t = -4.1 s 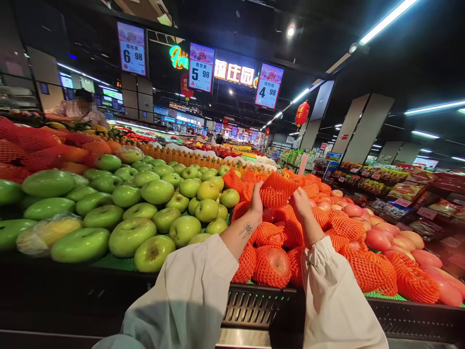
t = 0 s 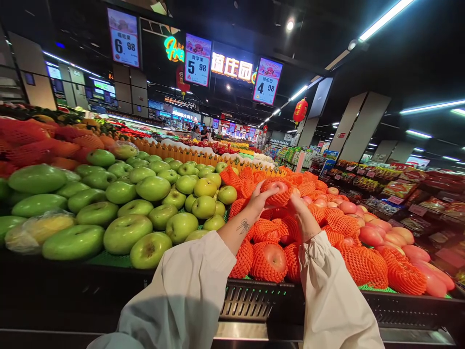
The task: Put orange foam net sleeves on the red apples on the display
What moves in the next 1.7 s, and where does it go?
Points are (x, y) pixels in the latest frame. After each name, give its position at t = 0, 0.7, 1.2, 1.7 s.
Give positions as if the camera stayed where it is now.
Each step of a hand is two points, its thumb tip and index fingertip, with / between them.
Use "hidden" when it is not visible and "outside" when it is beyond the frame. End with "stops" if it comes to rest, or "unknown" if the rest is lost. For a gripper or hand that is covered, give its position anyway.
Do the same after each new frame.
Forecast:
red apple: (275, 190) (263, 184) (268, 193) (280, 190)
orange foam net sleeve: (277, 194) (265, 187) (269, 196) (282, 190)
left hand: (281, 188)/(271, 181) (267, 177)/(258, 179) (275, 186)/(260, 185) (275, 184)/(276, 184)
right hand: (278, 185)/(278, 190) (273, 195)/(277, 186) (260, 208)/(270, 177) (285, 182)/(285, 183)

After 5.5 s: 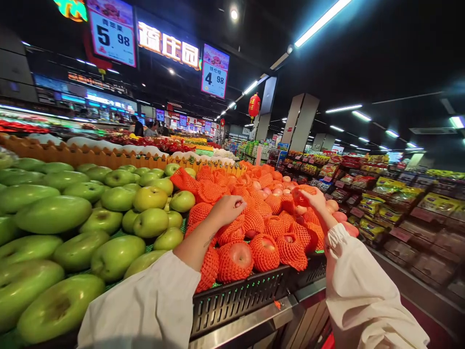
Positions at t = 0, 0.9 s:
red apple: (304, 195) (291, 208)
orange foam net sleeve: (302, 198) (289, 213)
left hand: (245, 204)/(244, 210) (224, 203)/(224, 197)
right hand: (298, 193)/(304, 189) (273, 205)/(278, 194)

